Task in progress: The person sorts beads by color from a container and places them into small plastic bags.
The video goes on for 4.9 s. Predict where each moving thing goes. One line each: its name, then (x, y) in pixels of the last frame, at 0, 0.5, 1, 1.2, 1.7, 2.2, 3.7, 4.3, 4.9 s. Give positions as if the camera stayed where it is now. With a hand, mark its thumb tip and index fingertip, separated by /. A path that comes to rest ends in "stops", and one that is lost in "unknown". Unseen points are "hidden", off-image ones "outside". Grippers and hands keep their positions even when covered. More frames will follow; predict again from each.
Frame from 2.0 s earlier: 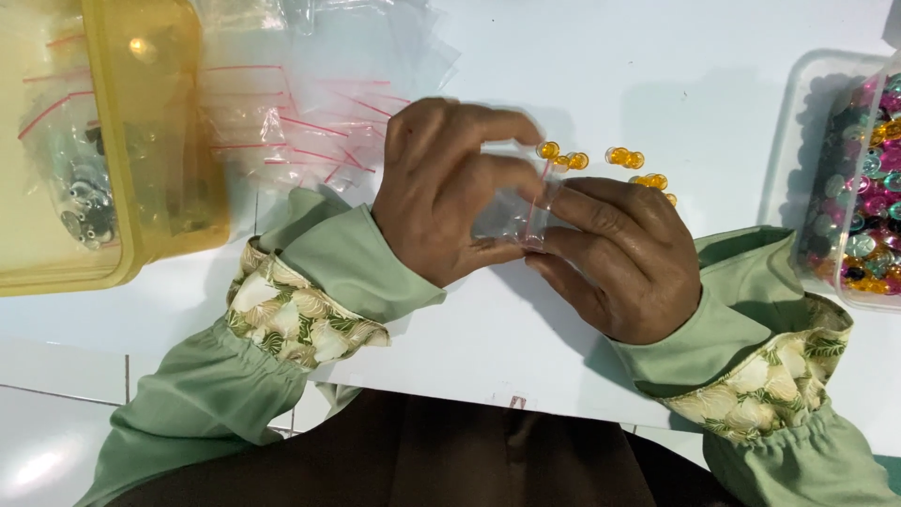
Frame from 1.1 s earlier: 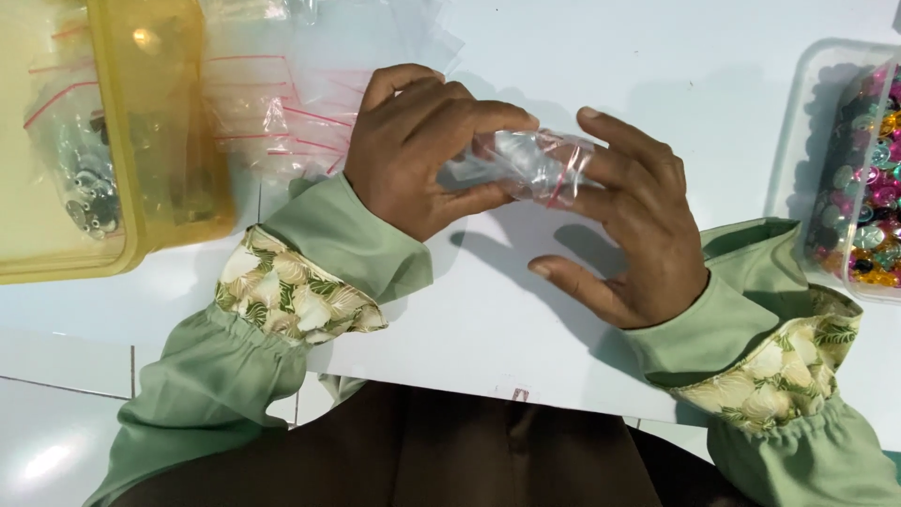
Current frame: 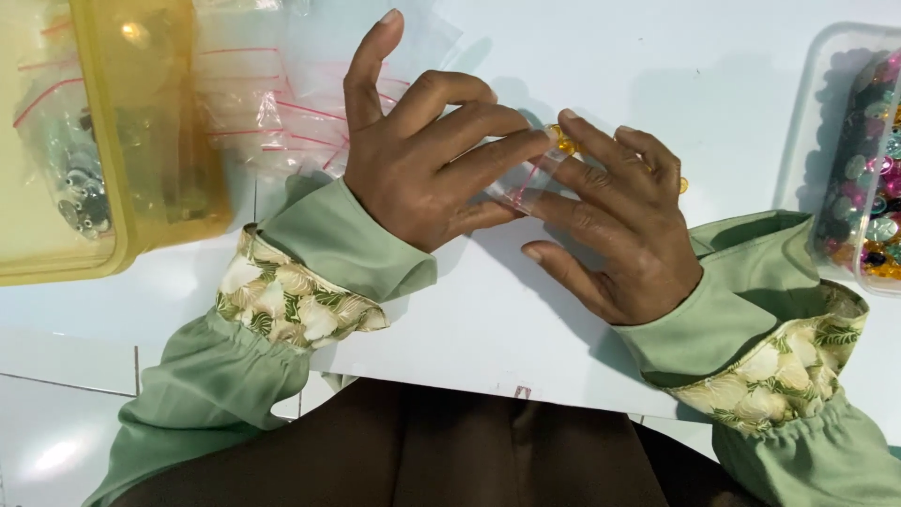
small clear zip bag: (515, 180) (508, 179) (500, 181) (496, 151) (494, 160) (529, 177) (536, 180) (535, 188) (513, 142)
bunch of amber beads: (681, 184) (681, 184) (681, 184) (681, 184) (681, 184) hidden (498, 172) (504, 185) (478, 155)
left hand: (554, 176)/(537, 134) (535, 183)/(534, 135) (539, 195)/(536, 145) (540, 177)/(529, 119) (544, 189)/(534, 132) (572, 205)/(570, 149) (575, 217)/(572, 155) (576, 224)/(575, 160) (560, 168)/(553, 113)
right hand: (523, 242)/(518, 198) (516, 246)/(509, 198) (525, 243)/(524, 190) (571, 204)/(598, 146) (625, 178)/(644, 103) (627, 146)/(618, 134) (612, 173)/(617, 168) (582, 219)/(581, 204) (635, 182)/(625, 158)

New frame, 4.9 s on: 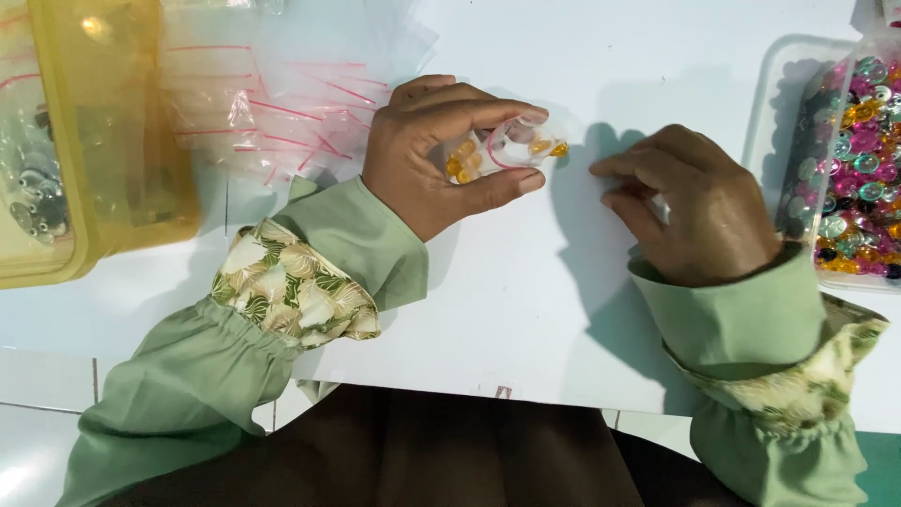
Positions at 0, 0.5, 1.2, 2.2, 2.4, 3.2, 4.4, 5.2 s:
small clear zip bag: (496, 151) (502, 155) (512, 177) (519, 196) (527, 193) (552, 183) (569, 182) (570, 186)
bunch of amber beads: (462, 162) (460, 169) (468, 183) (481, 200) (486, 200) (508, 202) hidden hidden
bunch of amber beads: (549, 146) (517, 161) (475, 179) (487, 201) (491, 201) (515, 203) hidden hidden
left hand: (541, 176)/(533, 123) (545, 182)/(540, 130) (558, 216)/(556, 154) (567, 242)/(555, 181) (563, 238)/(559, 181) (560, 235)/(545, 191) (551, 184)/(553, 178) (552, 192)/(546, 194)
right hand: (612, 190)/(602, 167) (546, 173)/(527, 163) (617, 151)/(605, 144) (544, 235)/(554, 197) (541, 221)/(547, 211) (623, 186)/(623, 184) (595, 190)/(600, 183) (592, 190)/(598, 183)

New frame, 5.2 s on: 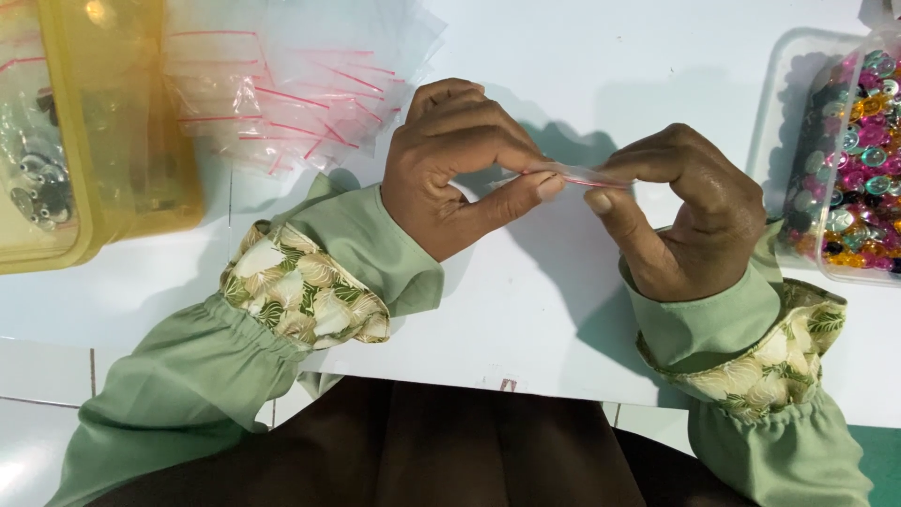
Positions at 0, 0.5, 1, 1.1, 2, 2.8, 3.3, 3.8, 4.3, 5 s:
small clear zip bag: (574, 175) (573, 178) (575, 176) (586, 148) (550, 127) (560, 138) (572, 140) (579, 159) (603, 201) (525, 276)
bunch of amber beads: hidden hidden (546, 195) (569, 196) (575, 137) (585, 161) (581, 162) (574, 189) (575, 218) (518, 264)
bunch of amber beads: hidden hidden (559, 195) (576, 197) (583, 128) (592, 159) (587, 164) (579, 190) (581, 222) (526, 264)
left hand: (557, 181)/(551, 183) (559, 184)/(548, 183) (543, 156)/(547, 161) (566, 193)/(566, 137) (524, 120)/(537, 48) (527, 160)/(554, 82) (539, 139)/(522, 142) (556, 180)/(547, 171) (564, 189)/(526, 186) (519, 234)/(525, 219)
right hand: (597, 180)/(602, 173) (593, 180)/(604, 181) (585, 182)/(580, 163) (601, 168)/(597, 164) (638, 142)/(625, 137) (564, 176)/(579, 123) (600, 159)/(634, 121) (596, 166)/(614, 142) (607, 199)/(613, 202) (570, 223)/(560, 211)

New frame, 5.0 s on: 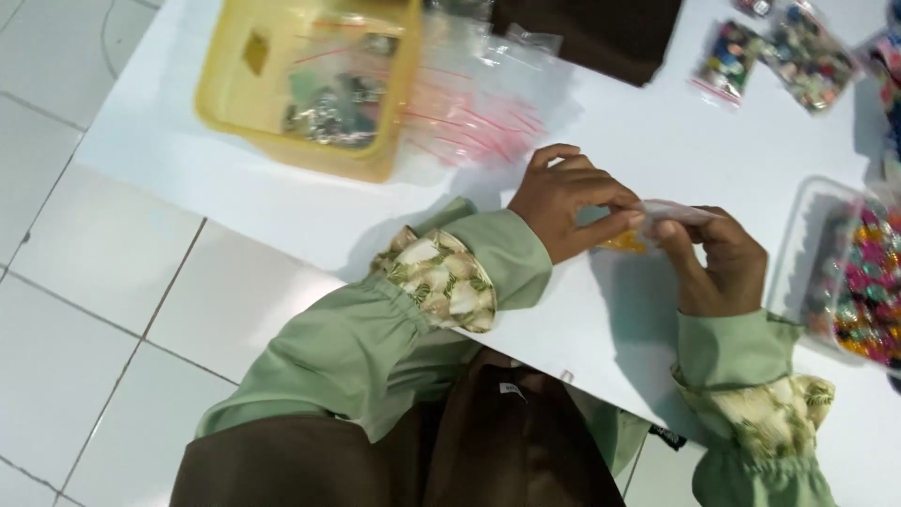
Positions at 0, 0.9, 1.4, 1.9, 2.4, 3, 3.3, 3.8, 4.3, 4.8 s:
small clear zip bag: (648, 225) (354, 108) hidden hidden hidden hidden hidden hidden hidden hidden
bunch of amber beads: (624, 242) (357, 128) hidden hidden hidden hidden hidden hidden hidden hidden
bunch of amber beads: (629, 244) (360, 129) hidden hidden hidden hidden hidden hidden hidden hidden
left hand: (634, 217)/(635, 214) (366, 83)/(367, 63) (849, 259)/outside (820, 253)/(856, 251) (804, 244)/(826, 258) (815, 257)/(826, 272) (875, 280)/(890, 286) outside outside outside
right hand: (667, 221)/(657, 218) (455, 179)/(469, 119) outside (894, 287)/(894, 266) outside (878, 336)/(870, 314) (885, 330)/(877, 318) (896, 286)/(892, 263) outside outside

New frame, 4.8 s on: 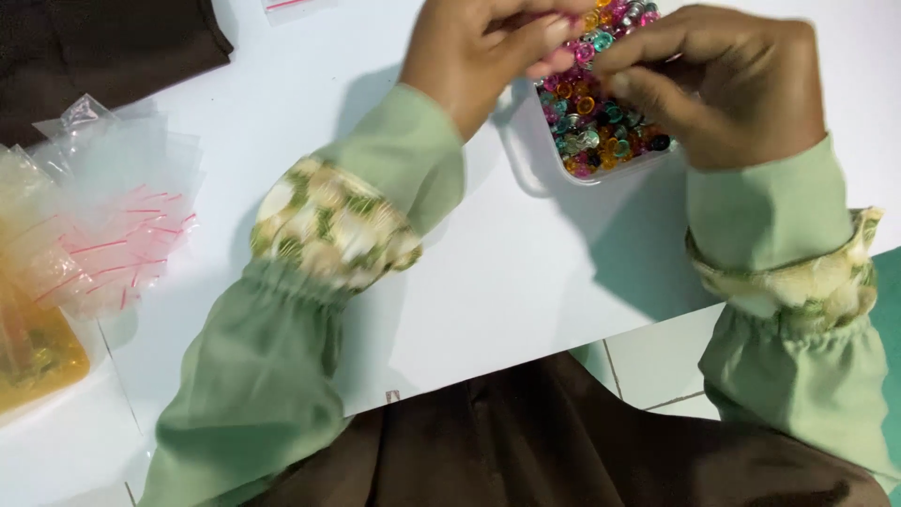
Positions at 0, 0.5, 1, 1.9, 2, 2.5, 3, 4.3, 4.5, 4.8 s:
bunch of pink beads: (577, 54) (344, 162) (375, 151) stops
single amber bead: hidden hidden (357, 171) (571, 124) hidden hidden hidden hidden hidden hidden
left hand: (564, 23)/outside (332, 169)/(346, 143) (354, 212)/(328, 131) (448, 129)/(444, 55) (519, 87)/(532, 33) (566, 55)/(579, 59) (558, 52)/(557, 59) unknown
right hand: (606, 69)/(606, 58) (357, 173)/(335, 169) (363, 176)/(344, 157) (561, 124)/(560, 101) (616, 106)/(617, 68) (600, 82)/(584, 50) (611, 79)/(591, 56) (593, 94)/(581, 73) (591, 93)/(566, 72) (599, 71)/(581, 54)

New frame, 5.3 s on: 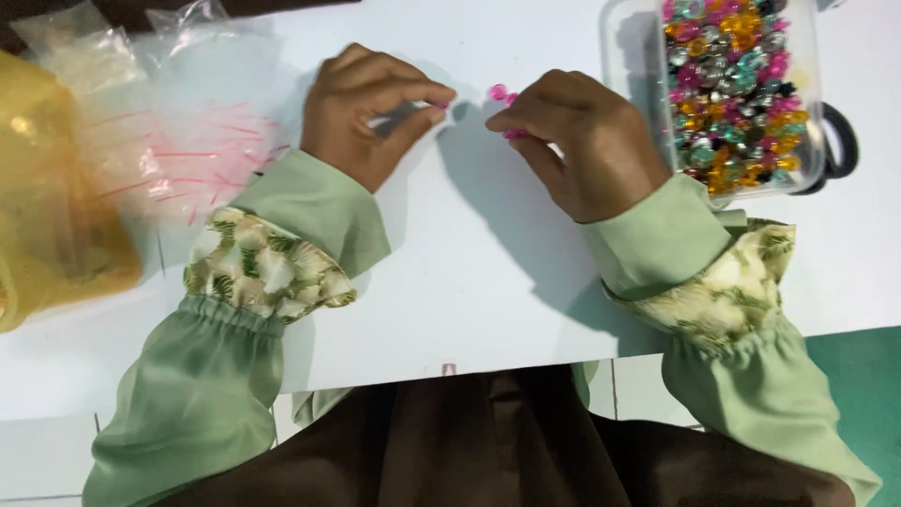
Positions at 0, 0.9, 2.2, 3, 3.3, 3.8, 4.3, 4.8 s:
bunch of pink beads: (505, 107) (505, 107) (458, 133) stops
left hand: (446, 108)/(450, 97) (466, 171)/(451, 70) (452, 132)/(461, 95) (468, 171)/(464, 75) (478, 164)/(470, 84) (322, 177)/(246, 106) (192, 186)/(190, 176) (226, 193)/(117, 125)
right hand: (512, 126)/(492, 122) (481, 145)/(504, 58) (483, 124)/(479, 105) (457, 175)/(465, 84) (456, 176)/(458, 100) (376, 193)/(356, 146) (246, 136)/(217, 124) (212, 150)/(195, 144)

